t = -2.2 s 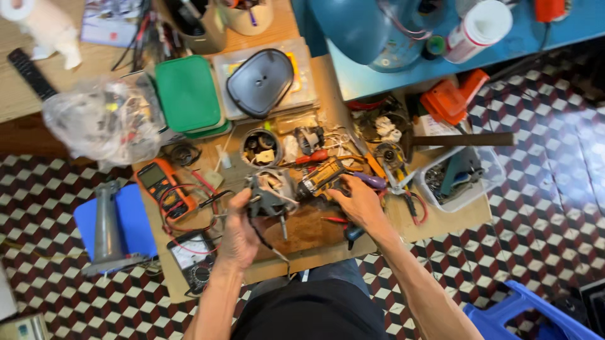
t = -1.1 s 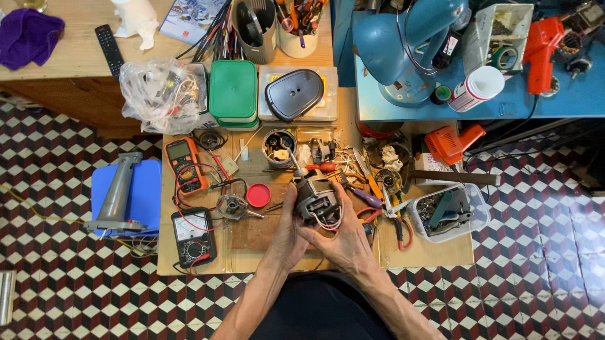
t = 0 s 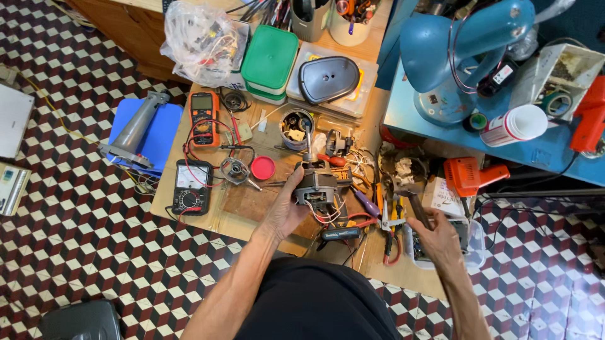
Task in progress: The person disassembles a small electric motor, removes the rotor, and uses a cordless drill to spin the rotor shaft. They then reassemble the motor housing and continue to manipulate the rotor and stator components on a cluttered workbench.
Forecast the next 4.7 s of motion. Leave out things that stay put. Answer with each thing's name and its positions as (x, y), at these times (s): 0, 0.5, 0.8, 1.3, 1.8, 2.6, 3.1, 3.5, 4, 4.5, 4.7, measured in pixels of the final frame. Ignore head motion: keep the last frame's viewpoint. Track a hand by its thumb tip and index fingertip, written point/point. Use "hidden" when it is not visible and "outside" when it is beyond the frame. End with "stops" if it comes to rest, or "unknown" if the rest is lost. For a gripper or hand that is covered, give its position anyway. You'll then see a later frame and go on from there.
small grey electric motor with shaft and wires: (317, 187) (323, 186) (321, 183) (324, 184) (324, 184) (320, 179) (315, 191) (285, 208) (288, 214) stops
hammer with dark wooden handle: (418, 210) (368, 209) (367, 206) (352, 199) (350, 198) (350, 194) (379, 207) (436, 207) (389, 174) stops
left hand: (301, 169)/(322, 167) (316, 172)/(332, 169) (319, 174)/(326, 164) (321, 172)/(329, 162) (293, 161)/(332, 167) (300, 159)/(322, 161) (301, 165)/(325, 170) (282, 176)/(294, 189) (297, 182)/(308, 194) (300, 185)/(308, 200) (299, 184)/(309, 199)
right hand: (413, 218)/(425, 212) (356, 219)/(373, 202) (352, 215)/(370, 196) (345, 211)/(363, 192) (344, 209)/(362, 189) (337, 205)/(352, 180) (374, 214)/(385, 193) (428, 219)/(444, 206) (356, 205)/(353, 190) (343, 204)/(355, 228) (341, 195)/(355, 229)

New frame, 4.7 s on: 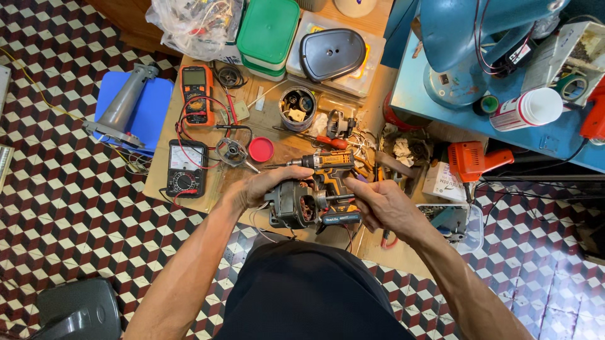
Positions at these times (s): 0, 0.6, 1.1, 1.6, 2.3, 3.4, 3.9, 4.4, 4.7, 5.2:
small grey electric motor with shaft and wires: (294, 205) (292, 202) (300, 171) (287, 153) (298, 142) (301, 132) (300, 130) (300, 130) (298, 132) (293, 140)
left hand: (306, 169)/(315, 184) (295, 147)/(314, 170) (287, 192)/(280, 185) (277, 148)/(300, 153) (284, 135)/(306, 140) (291, 126)/(305, 138) (290, 123)/(304, 136) (280, 116)/(304, 132) (276, 117)/(304, 134) (271, 133)/(304, 146)
right hand: (350, 182)/(364, 216) (297, 229)/(302, 170) (300, 178)/(315, 164) (321, 192)/(331, 182) (347, 175)/(341, 203) (358, 152)/(342, 188) (348, 160)/(344, 191) (329, 159)/(335, 161) (326, 158)/(336, 175) (296, 146)/(315, 155)

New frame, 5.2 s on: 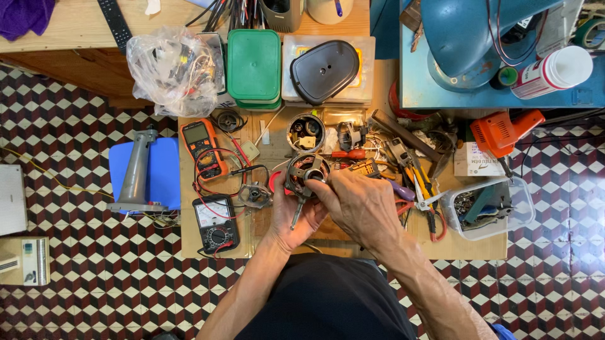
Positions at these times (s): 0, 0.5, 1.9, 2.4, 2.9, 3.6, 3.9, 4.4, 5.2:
small grey electric motor with shaft and wires: (307, 176) (311, 178) (377, 162) (372, 153) (374, 152) (366, 153) (354, 164) (328, 208) (323, 215)
left hand: (282, 171)/(318, 172) (281, 171)/(339, 180) (343, 143)/(407, 167) (333, 139)/(402, 163) (337, 140)/(395, 156) (332, 141)/(390, 161) (324, 154)/(376, 167) (305, 203)/(349, 209) (301, 218)/(334, 213)
right hand: (314, 187)/(335, 189) (350, 197)/(362, 158) (367, 211)/(430, 170) (372, 210)/(435, 174) (371, 209)/(432, 170) (371, 209)/(429, 170) (373, 214)/(418, 173) (354, 198)/(341, 207) (339, 198)/(331, 211)

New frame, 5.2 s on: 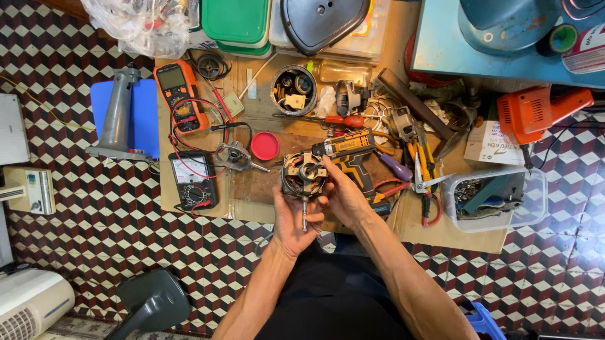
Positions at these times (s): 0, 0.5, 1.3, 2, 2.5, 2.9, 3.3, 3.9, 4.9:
small grey electric motor with shaft and wires: (305, 176) (306, 175) (317, 165) (352, 132) (355, 129) (353, 129) (349, 131) (343, 132) (348, 137)
left hand: (280, 177)/(319, 175) (283, 177)/(320, 172) (294, 165)/(334, 163) (322, 121)/(374, 135) (326, 119)/(375, 130) (326, 118)/(373, 126) (318, 122)/(360, 125) (313, 125)/(351, 130) (315, 126)/(359, 132)
right hand: (327, 158)/(316, 172) (328, 162)/(323, 171) (341, 152)/(333, 161) (378, 122)/(374, 133) (382, 120)/(374, 129) (384, 120)/(367, 123) (375, 118)/(375, 99) (363, 114)/(363, 108) (377, 115)/(372, 113)

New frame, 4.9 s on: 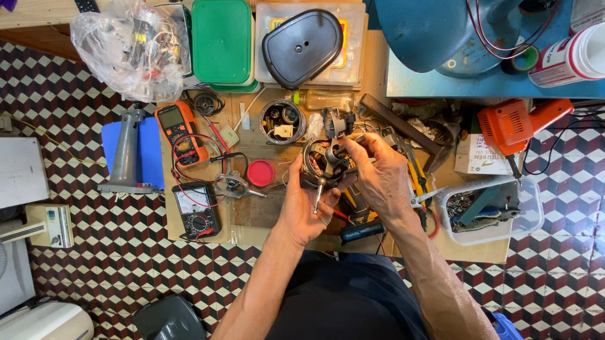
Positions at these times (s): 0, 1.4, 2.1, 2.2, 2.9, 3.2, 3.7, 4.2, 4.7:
small grey electric motor with shaft and wires: (326, 162) (360, 113) (360, 103) (361, 102) (357, 102) (358, 105) (357, 105) (356, 109) (353, 115)
left hand: (295, 153)/(339, 156) (326, 100)/(375, 112) (332, 96)/(369, 109) (331, 97)/(368, 110) (330, 98)/(370, 114) (331, 97)/(373, 115) (328, 99)/(369, 113) (326, 101)/(370, 116) (326, 106)/(367, 121)
right hand: (349, 142)/(345, 140) (391, 96)/(387, 88) (385, 111)/(389, 96) (380, 113)/(387, 97) (378, 107)/(383, 92) (388, 93)/(389, 83) (385, 81)/(385, 73) (382, 92)/(385, 79) (378, 99)/(385, 91)

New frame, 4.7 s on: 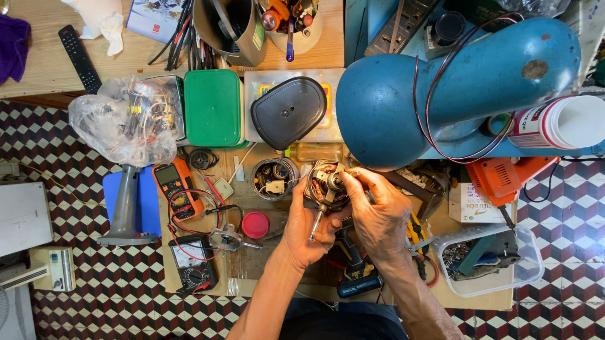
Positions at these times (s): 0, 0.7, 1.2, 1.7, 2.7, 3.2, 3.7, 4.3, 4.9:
small grey electric motor with shaft and wires: (328, 186) (281, 223) (270, 260) (269, 270) (260, 260) (252, 241) (281, 248) (287, 246) (289, 253)
hammer with dark wooden handle: (412, 187) (412, 187) (412, 187) (412, 187) (404, 170) (431, 239) (332, 274) (334, 273) (321, 270)
left hand: (304, 174)/(344, 187) (267, 232)/(292, 232) (256, 268)/(283, 260) (255, 270)/(286, 250) (237, 278)/(259, 256) (241, 255)/(264, 225) (267, 255)/(294, 235) (271, 250)/(298, 243) (274, 252)/(298, 245)
right hand: (348, 177)/(354, 169) (345, 222)/(349, 247) (326, 290)/(329, 277) (319, 305)/(328, 301) (428, 173)/(415, 172) (432, 219)/(431, 220) (322, 296)/(338, 262) (327, 292)/(336, 264) (319, 292)/(327, 262)

